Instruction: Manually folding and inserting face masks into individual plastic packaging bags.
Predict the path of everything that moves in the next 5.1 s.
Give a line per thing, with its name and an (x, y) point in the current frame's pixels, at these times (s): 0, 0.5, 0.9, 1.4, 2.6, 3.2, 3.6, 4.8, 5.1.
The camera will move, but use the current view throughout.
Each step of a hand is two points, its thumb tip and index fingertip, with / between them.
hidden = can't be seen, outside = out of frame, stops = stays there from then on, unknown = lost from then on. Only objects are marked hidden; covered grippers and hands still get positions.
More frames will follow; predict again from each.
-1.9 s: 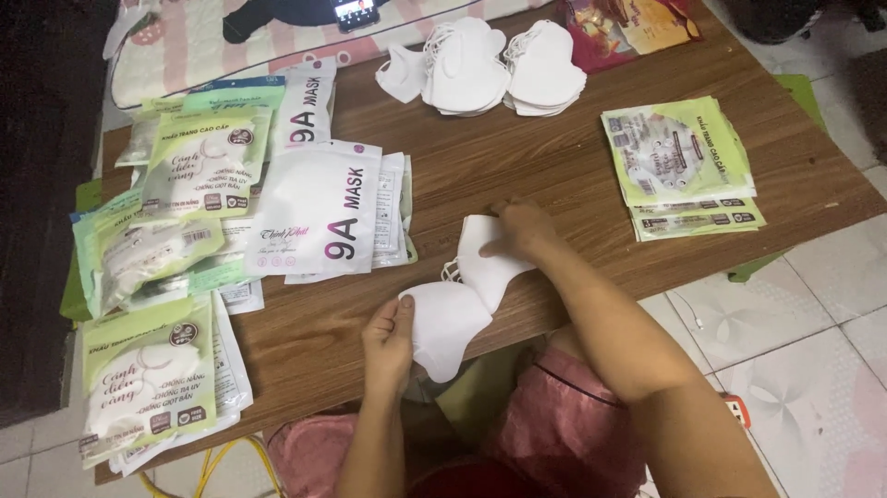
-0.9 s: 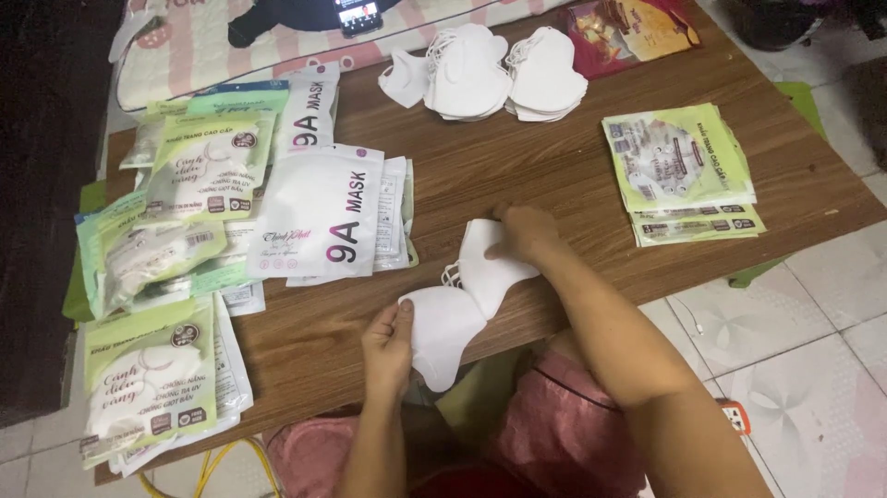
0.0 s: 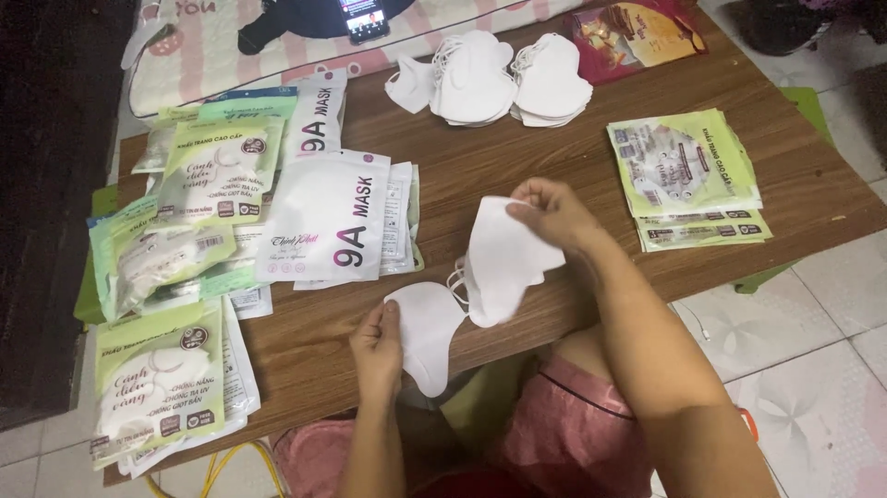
stack of white face masks: (427, 332) (443, 337) (451, 334) (438, 326) (457, 329) (422, 316) (423, 325) (449, 325) (453, 324)
white folded face mask: (506, 253) (470, 323) (456, 329) (440, 326) hidden hidden hidden hidden hidden
white folded face mask: hidden (504, 246) (504, 246) (490, 273) (465, 323) (421, 314) (422, 323) hidden hidden
white folded face mask: hidden hidden hidden hidden (486, 236) (490, 259) (488, 260) (457, 323) (455, 323)
left hand: (389, 303)/(396, 299) (413, 295)/(424, 291) (412, 295)/(424, 291) (400, 297)/(411, 296) (413, 287)/(430, 288) (381, 300)/(389, 294) (381, 305)/(387, 300) (397, 294)/(412, 292) (409, 296)/(422, 295)
right hand: (511, 213)/(512, 205) (449, 280)/(451, 277) (443, 281)/(443, 277) (486, 259)/(499, 236) (461, 281)/(459, 277) (508, 236)/(512, 221) (500, 253)/(511, 226) (453, 284)/(454, 281) (451, 285)/(453, 281)

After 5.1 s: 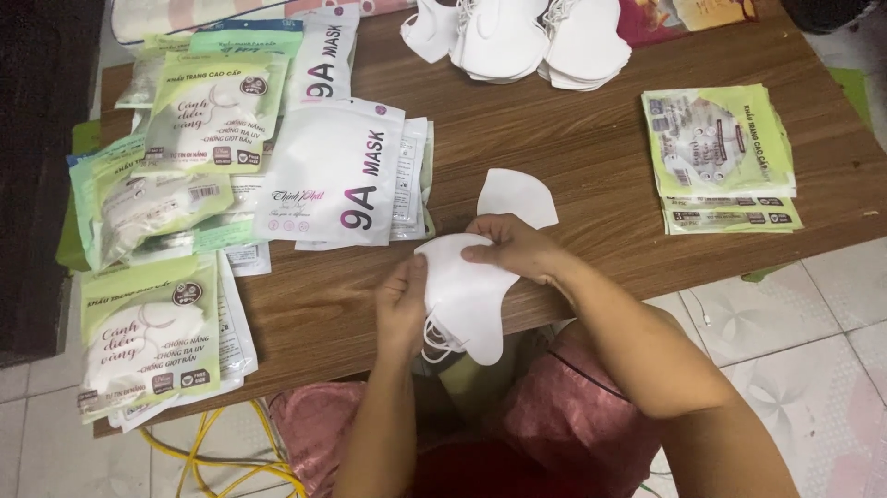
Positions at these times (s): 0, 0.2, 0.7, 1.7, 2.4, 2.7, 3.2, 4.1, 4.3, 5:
stack of white face masks: (463, 293) (457, 290) (458, 296) (465, 280) (463, 280) (474, 279) (478, 283) stops
small bunch of white face masks: hidden hidden hidden hidden hidden hidden hidden outside outside (518, 144)
white folded face mask: (517, 198) (517, 198) (505, 213) (478, 276) hidden hidden hidden hidden hidden hidden
left hand: (419, 261)/(432, 261) (418, 264)/(425, 259) (416, 268)/(422, 263) (411, 256)/(418, 249) (427, 259)/(427, 248) (449, 260)/(437, 231) (455, 266)/(462, 249) (459, 275)/(462, 259) stops
right hand: (464, 252)/(465, 248) (474, 242)/(475, 235) (520, 211)/(537, 185) (478, 254)/(472, 217) (467, 265)/(471, 219) (469, 258)/(468, 236) (497, 160)/(499, 159) (503, 63)/(506, 78) (504, 58)/(514, 67) (552, 139)/(559, 130)

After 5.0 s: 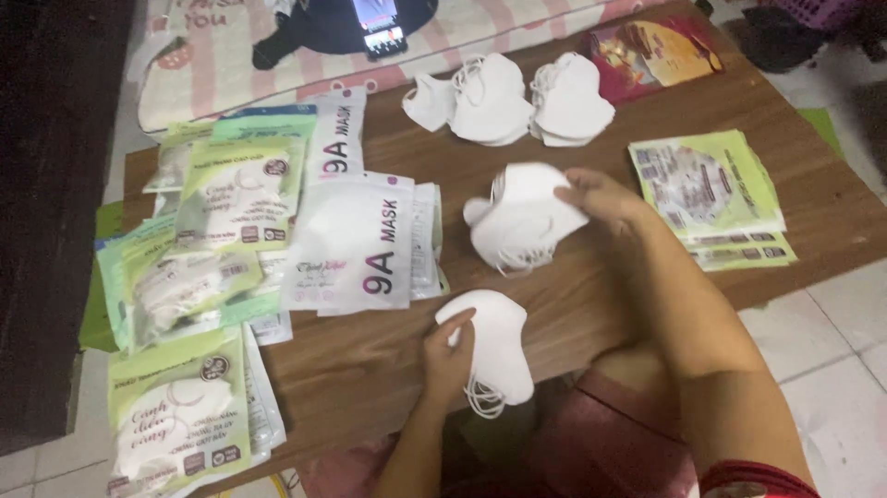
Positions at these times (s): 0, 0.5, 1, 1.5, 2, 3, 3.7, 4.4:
stack of white face masks: (493, 342) (494, 355) (488, 354) (489, 357) (483, 362) (487, 357) stops
small bunch of white face masks: (524, 213) (574, 294) (590, 336) stops
white folded face mask: hidden (533, 254) (534, 254) (534, 239) (529, 296) (490, 357) stops
white folded face mask: hidden hidden hidden hidden hidden (529, 269) (534, 261) (526, 250)
left hand: (469, 328)/(473, 313) (473, 334)/(476, 322) (469, 334)/(470, 320) (468, 335)/(470, 321) (459, 330)/(469, 322) (452, 325)/(461, 326) stops
right hand: (549, 192)/(554, 182) (550, 249)/(564, 220) (561, 237)/(563, 221) (586, 232)/(563, 207) (540, 265)/(539, 257) (538, 256)/(539, 242) (561, 256)/(566, 215) (572, 254)/(551, 232)

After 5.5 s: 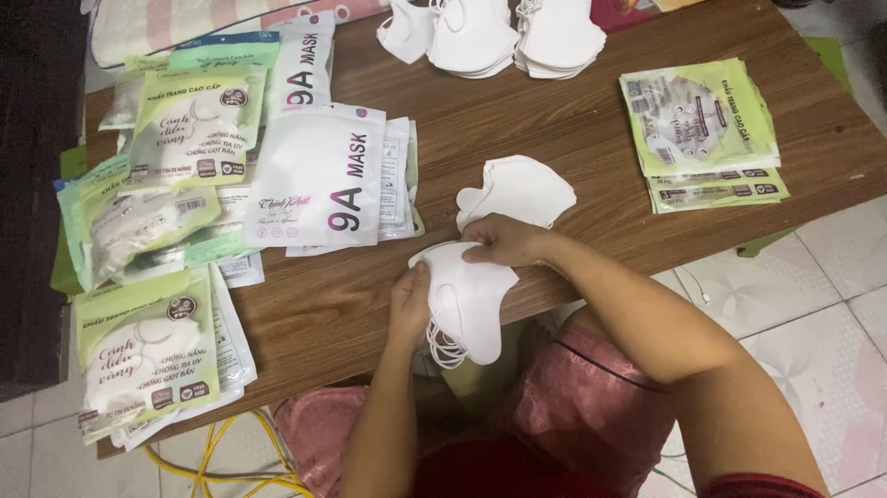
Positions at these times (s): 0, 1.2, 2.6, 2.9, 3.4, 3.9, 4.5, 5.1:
white folded face mask: (524, 191) (513, 200) (473, 295) (469, 293) stops
white folded face mask: hidden hidden (508, 200) (508, 200) (508, 200) (506, 202) (505, 204) (532, 186)
right hand: (467, 254)/(461, 248) (546, 185)/(541, 153) (466, 251)/(458, 245) (516, 194)/(516, 181) (531, 204)/(547, 170) (550, 194)/(549, 169) (552, 196)/(527, 189) (558, 159)/(556, 145)

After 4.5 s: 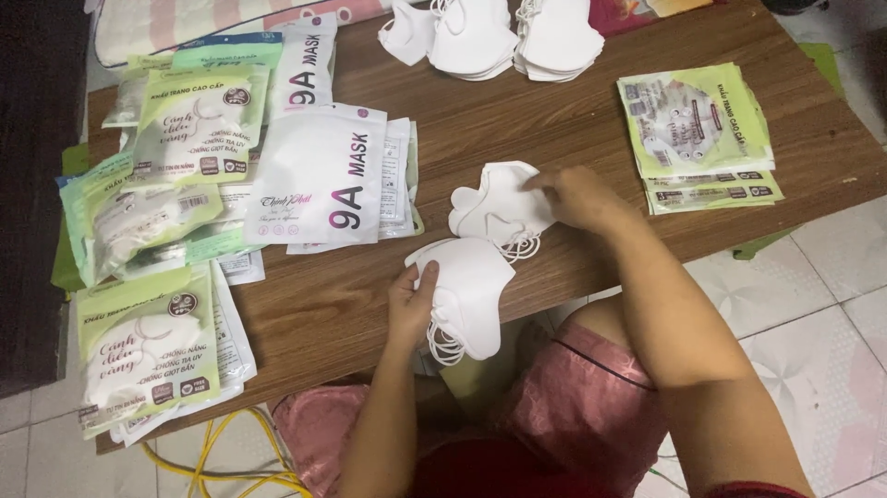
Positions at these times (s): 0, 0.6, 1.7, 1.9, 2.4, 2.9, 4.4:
small bunch of white face masks: (499, 208) (499, 208) (499, 208) (522, 186) (537, 194) stops
white folded face mask: (509, 202) (537, 184) (473, 292) (469, 289) (470, 288) (471, 288) hidden
white folded face mask: hidden hidden (524, 187) (527, 187) (538, 192) (539, 192) (483, 291)
right hand: (554, 197)/(529, 190) (560, 160)/(558, 146) (476, 220)/(469, 218) (487, 227)/(479, 218) (564, 186)/(572, 167) (571, 194)/(591, 162) (473, 252)/(466, 244)

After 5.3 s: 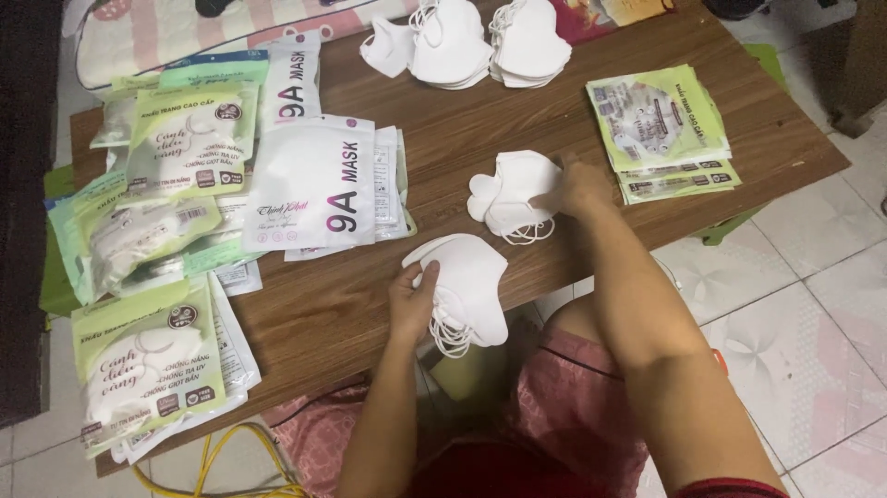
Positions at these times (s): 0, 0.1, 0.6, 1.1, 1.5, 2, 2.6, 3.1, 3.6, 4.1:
white folded face mask: (521, 192) (521, 192) (522, 191) (527, 179) (508, 128) (497, 259) (467, 280) stops
white folded face mask: hidden hidden hidden hidden (526, 145) (526, 145) (526, 145) (519, 168) (515, 153) (466, 93)
left hand: (431, 265)/(435, 265) (431, 265)/(434, 264) (428, 264)/(432, 264) (426, 262)/(430, 259) (431, 251)/(425, 229) (424, 250)/(435, 247) stops
right hand: (533, 202)/(557, 163) (535, 201)/(560, 165) (535, 193)/(559, 170) (552, 159)/(551, 128) (554, 147)/(547, 116) (496, 216)/(482, 213) (522, 180)/(525, 166) (542, 186)/(564, 167) (557, 154)/(560, 124) (549, 151)/(541, 135)

